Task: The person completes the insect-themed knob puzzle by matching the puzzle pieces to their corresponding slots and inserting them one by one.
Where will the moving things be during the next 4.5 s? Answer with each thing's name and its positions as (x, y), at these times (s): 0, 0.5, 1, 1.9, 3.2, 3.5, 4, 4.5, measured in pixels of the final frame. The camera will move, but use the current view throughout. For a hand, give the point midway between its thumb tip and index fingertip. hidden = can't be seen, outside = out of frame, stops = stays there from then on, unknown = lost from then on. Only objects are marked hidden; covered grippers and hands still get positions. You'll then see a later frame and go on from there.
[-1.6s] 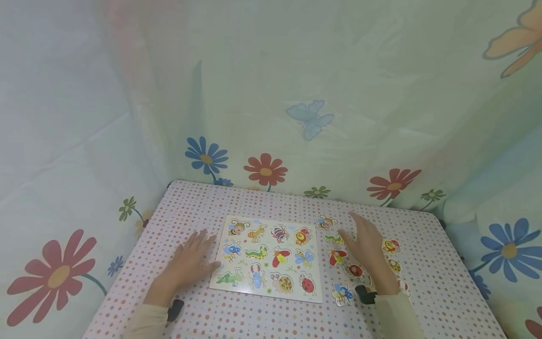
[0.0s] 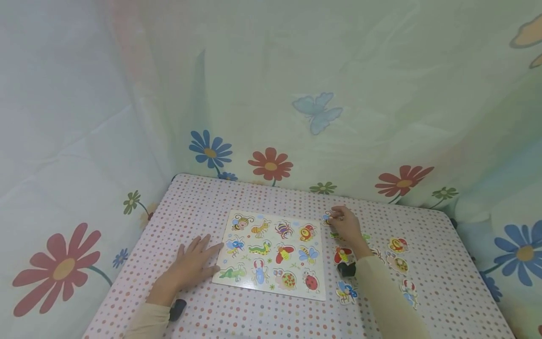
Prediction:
striped bee puzzle piece with blue wings: (330, 218) (330, 219) (318, 215) (270, 215) (239, 221) stops
right hand: (343, 214) (343, 212) (331, 210) (283, 209) (250, 217) (250, 217) (250, 217) (267, 210)

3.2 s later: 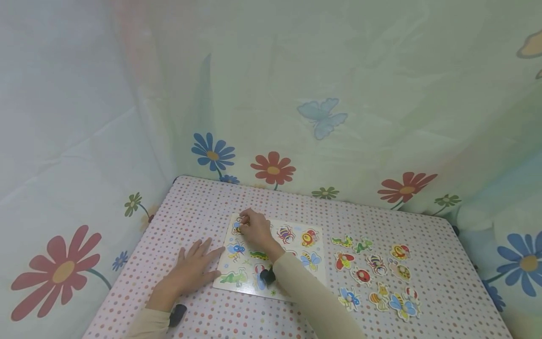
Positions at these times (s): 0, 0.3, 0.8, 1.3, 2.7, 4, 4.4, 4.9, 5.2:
orange ant puzzle piece: (380, 298) (380, 298) (380, 298) (380, 298) (380, 298) (379, 297) (377, 292) (362, 276) (337, 256)
right hand: (252, 220) (252, 221) (251, 220) (270, 214) (382, 258) (387, 288) (386, 284) (373, 265) (348, 249)

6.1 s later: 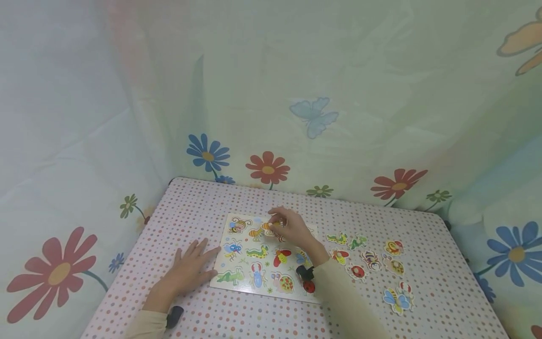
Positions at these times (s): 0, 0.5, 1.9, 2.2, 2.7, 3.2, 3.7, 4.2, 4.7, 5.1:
orange ant puzzle piece: (270, 229) (257, 230) stops
right hand: (281, 220) (267, 223) (272, 223) (284, 221) (315, 223) (354, 233) (380, 251) (389, 254) (386, 255) (384, 254)

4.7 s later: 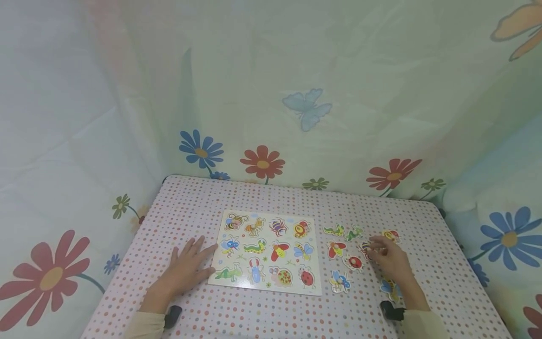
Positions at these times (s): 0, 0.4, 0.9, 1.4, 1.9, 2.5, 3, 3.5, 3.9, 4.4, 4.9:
striped spider puzzle piece: (368, 248) (368, 247) (356, 242) (320, 230) (289, 222) (277, 226) stops
right hand: (382, 246) (381, 245) (368, 237) (333, 225) (301, 217) (290, 220) (288, 221) (288, 222) (298, 214) (320, 212) (359, 214)

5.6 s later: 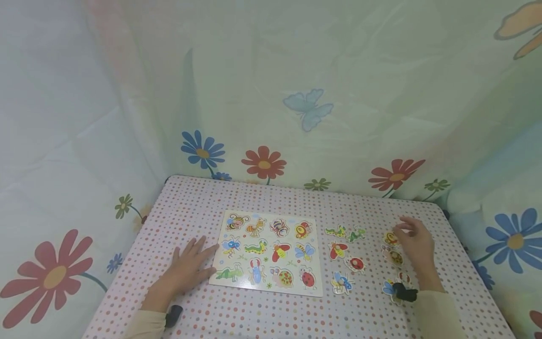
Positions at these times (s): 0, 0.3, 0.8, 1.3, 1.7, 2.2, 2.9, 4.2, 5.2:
red and yellow bug puzzle piece: (390, 238) (390, 238) (391, 238) (390, 237) (382, 229) (347, 227) (309, 225) (301, 230) (302, 229)
right hand: (411, 223) (413, 229) (411, 234) (410, 233) (399, 225) (363, 220) (323, 219) (314, 224) (355, 225)

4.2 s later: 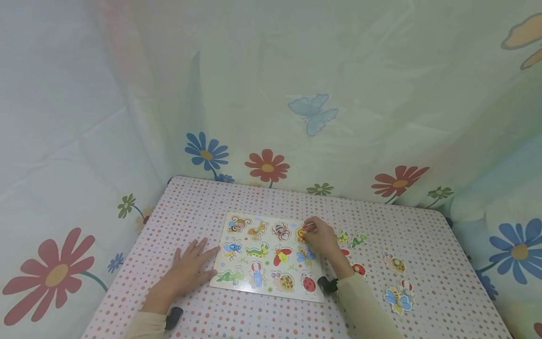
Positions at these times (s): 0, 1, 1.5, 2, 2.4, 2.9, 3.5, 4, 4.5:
blue dragonfly puzzle piece: (342, 288) (342, 288) (342, 288) (342, 288) (340, 286) (336, 281) (298, 257) (261, 245) (233, 245)
right hand: (316, 228) (358, 230) (372, 253) (354, 280) (350, 284) (346, 276) (308, 253) (269, 239) (244, 239)

